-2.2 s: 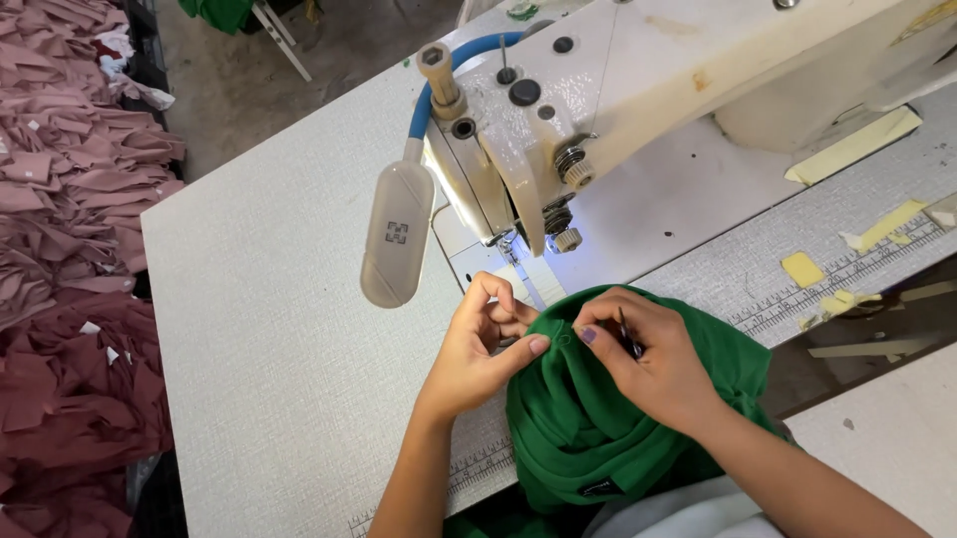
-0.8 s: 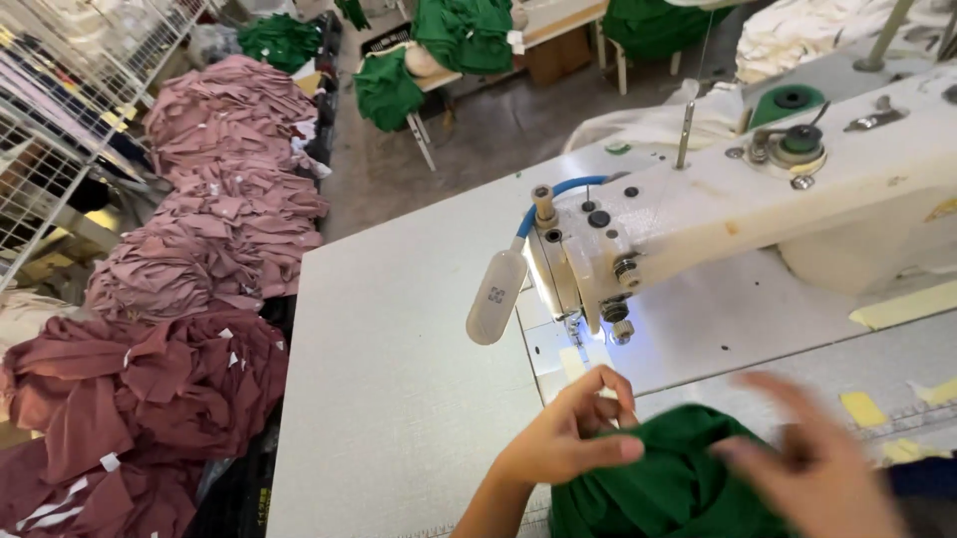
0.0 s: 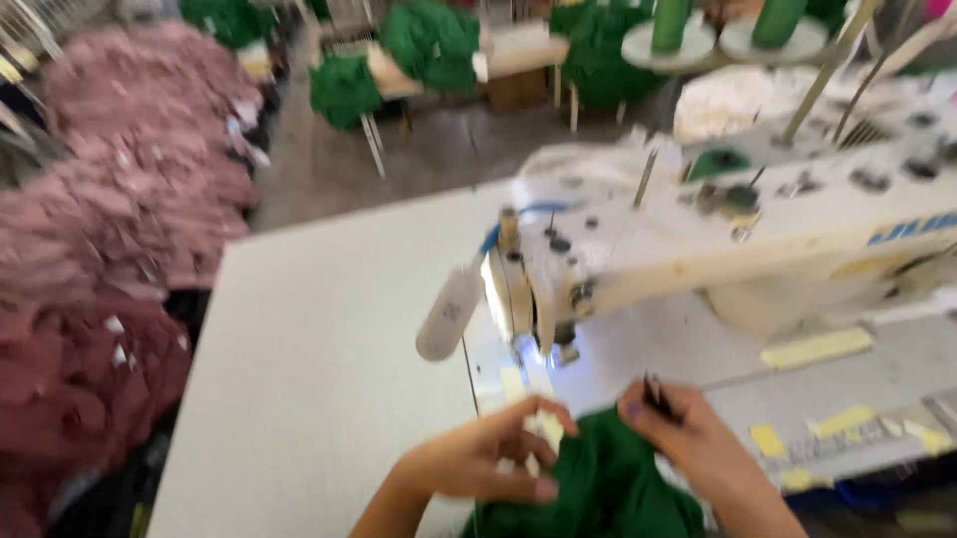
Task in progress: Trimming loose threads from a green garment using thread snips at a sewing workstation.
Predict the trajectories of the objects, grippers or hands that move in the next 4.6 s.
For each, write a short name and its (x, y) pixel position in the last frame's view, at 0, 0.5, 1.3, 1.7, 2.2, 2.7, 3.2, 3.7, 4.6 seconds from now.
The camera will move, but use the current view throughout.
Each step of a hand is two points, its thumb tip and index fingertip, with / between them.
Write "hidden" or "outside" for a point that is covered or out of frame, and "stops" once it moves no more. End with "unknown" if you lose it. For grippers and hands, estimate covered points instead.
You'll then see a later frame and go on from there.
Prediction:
green T-shirt: (606, 486) (562, 474) (533, 487) (537, 495) (520, 490) (522, 490) (519, 489) (519, 489) (525, 495)
purple thread snips: (658, 400) (673, 418) (599, 467) (592, 461) (582, 458) stops
left hand: (547, 487)/(570, 439) (547, 434)/(567, 416) (534, 424)/(539, 413) (536, 413)/(537, 388) (530, 408)/(537, 384) (527, 410)/(543, 402) stops
right hand: (622, 395)/(636, 423) (673, 412)/(647, 374) (581, 430)/(547, 431) (586, 431)/(552, 431) (578, 429)/(549, 440) (579, 427)/(551, 435) (573, 428)/(546, 436) stops

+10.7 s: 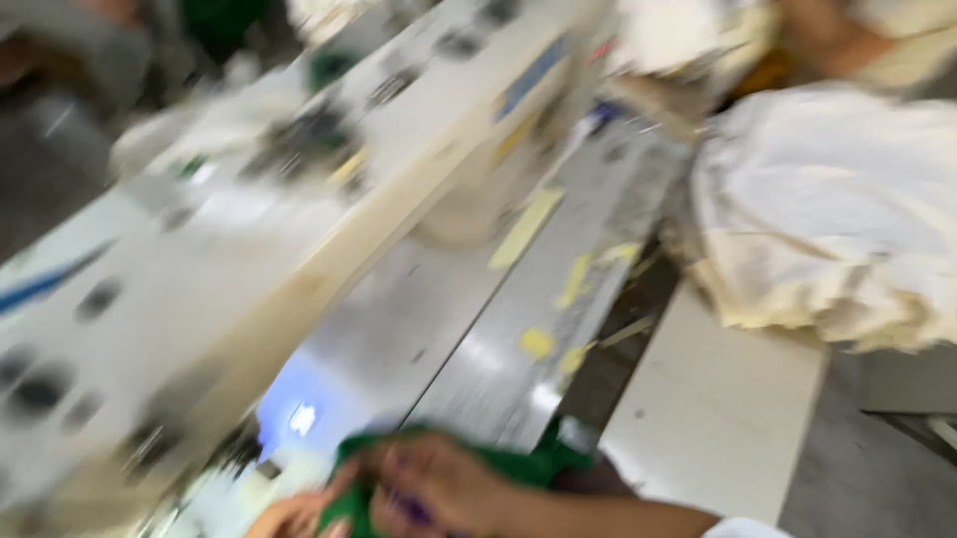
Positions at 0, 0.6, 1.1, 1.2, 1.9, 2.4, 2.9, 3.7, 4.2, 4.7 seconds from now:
green T-shirt: (464, 463) outside outside outside outside outside outside outside outside outside
purple thread snips: (410, 508) outside outside outside outside outside outside outside outside outside
left hand: (342, 528)/(320, 494) outside/(308, 533) outside outside outside outside outside outside outside outside
right hand: (389, 456)/(335, 495) (381, 533)/(363, 519) (377, 530)/(359, 521) (374, 529)/(359, 521) (374, 531)/(372, 524) (377, 530)/(376, 526) (378, 522)/(371, 523) outside/(370, 527) outside/(312, 509) outside/(317, 500)

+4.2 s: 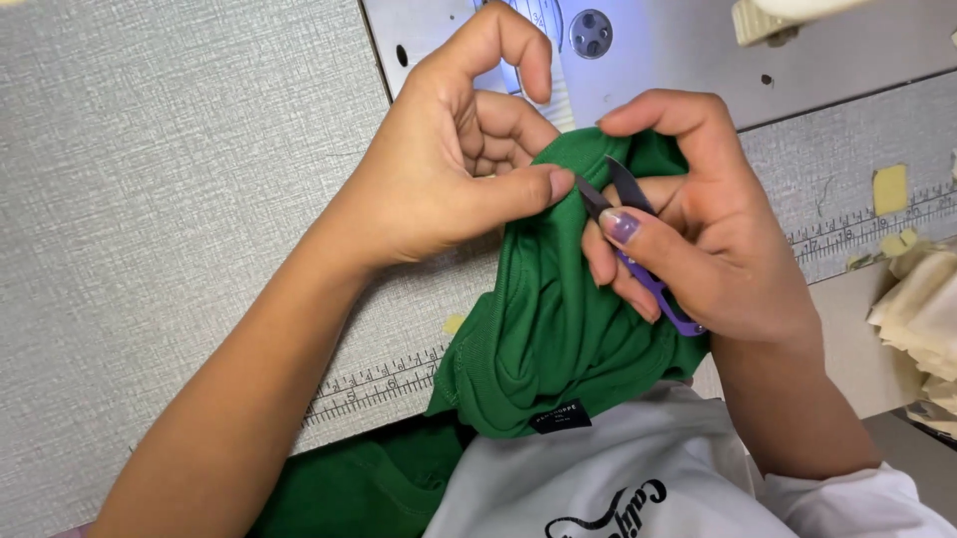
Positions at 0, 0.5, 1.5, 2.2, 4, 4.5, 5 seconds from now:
green T-shirt: (553, 329) (551, 329) (553, 330) (583, 323) (628, 213) (550, 282) (443, 376)
purple thread snips: (640, 251) (644, 264) (643, 256) (726, 254) hidden hidden hidden
left hand: (577, 181)/(531, 102) (579, 180)/(524, 113) (568, 174)/(517, 111) (571, 175)/(523, 121) (522, 153)/(497, 119) unknown
right hand: (615, 210)/(613, 135) (614, 229)/(613, 130) (612, 219)/(617, 121) (737, 196)/(713, 148) unknown

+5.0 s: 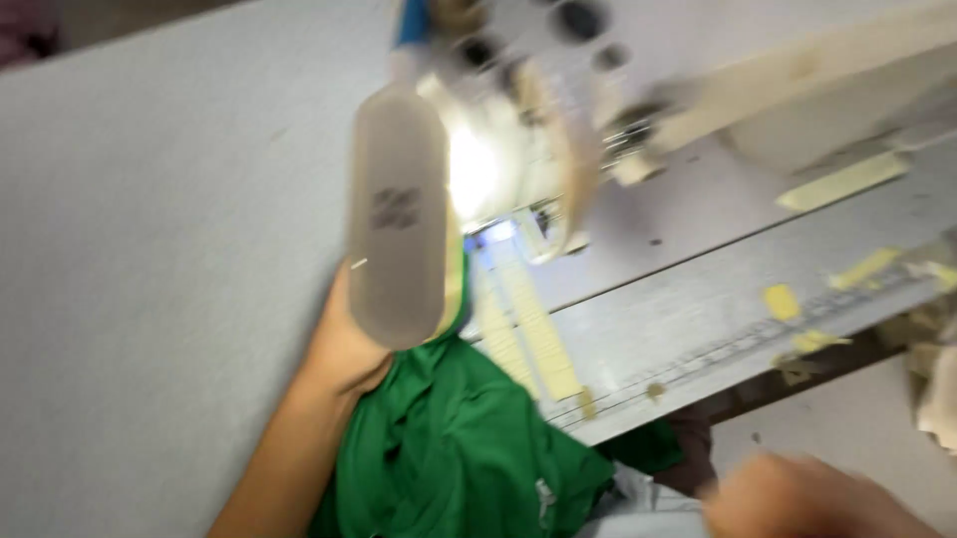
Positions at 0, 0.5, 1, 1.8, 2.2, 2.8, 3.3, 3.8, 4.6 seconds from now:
green T-shirt: (456, 456) (424, 443) stops
purple thread snips: hidden (529, 362) (528, 345) (533, 341) (529, 348) (534, 345) (537, 343) (533, 345) (522, 350)
left hand: (461, 302)/(438, 226) (431, 310)/(399, 290) (425, 315)/(388, 312) (424, 321)/(390, 301) (428, 319)/(391, 299) (427, 322)/(387, 314) (432, 322)/(386, 306) stops

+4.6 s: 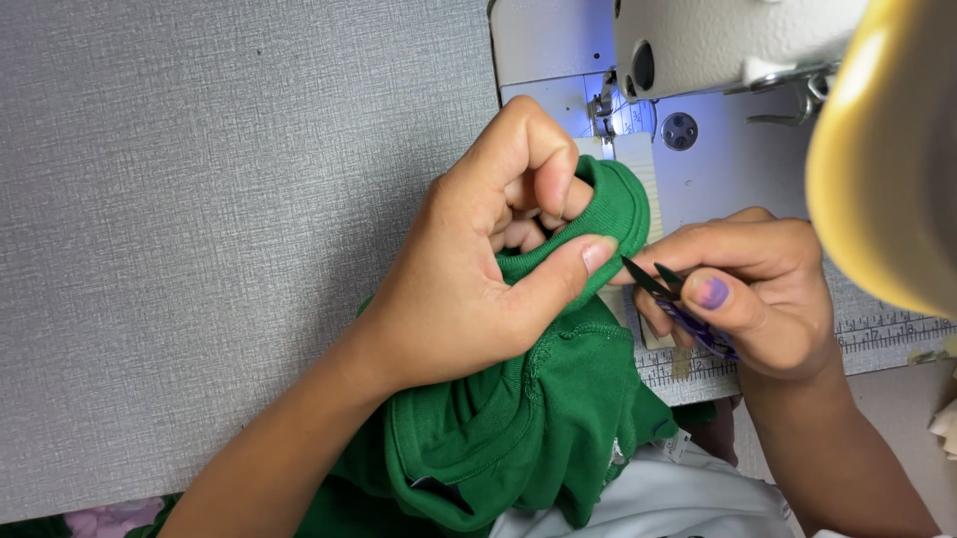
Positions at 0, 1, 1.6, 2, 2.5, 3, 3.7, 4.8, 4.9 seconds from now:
green T-shirt: (531, 396) (532, 403) (522, 408) (519, 409) (518, 406) (517, 404) (520, 407) stops
right hand: (689, 287)/(627, 271) (706, 260)/(633, 278) (691, 263)/(626, 286) (688, 251)/(627, 281) (693, 255)/(628, 284) (689, 247)/(627, 282) (696, 270)/(631, 288) (688, 245)/(629, 280) (686, 242)/(629, 282)

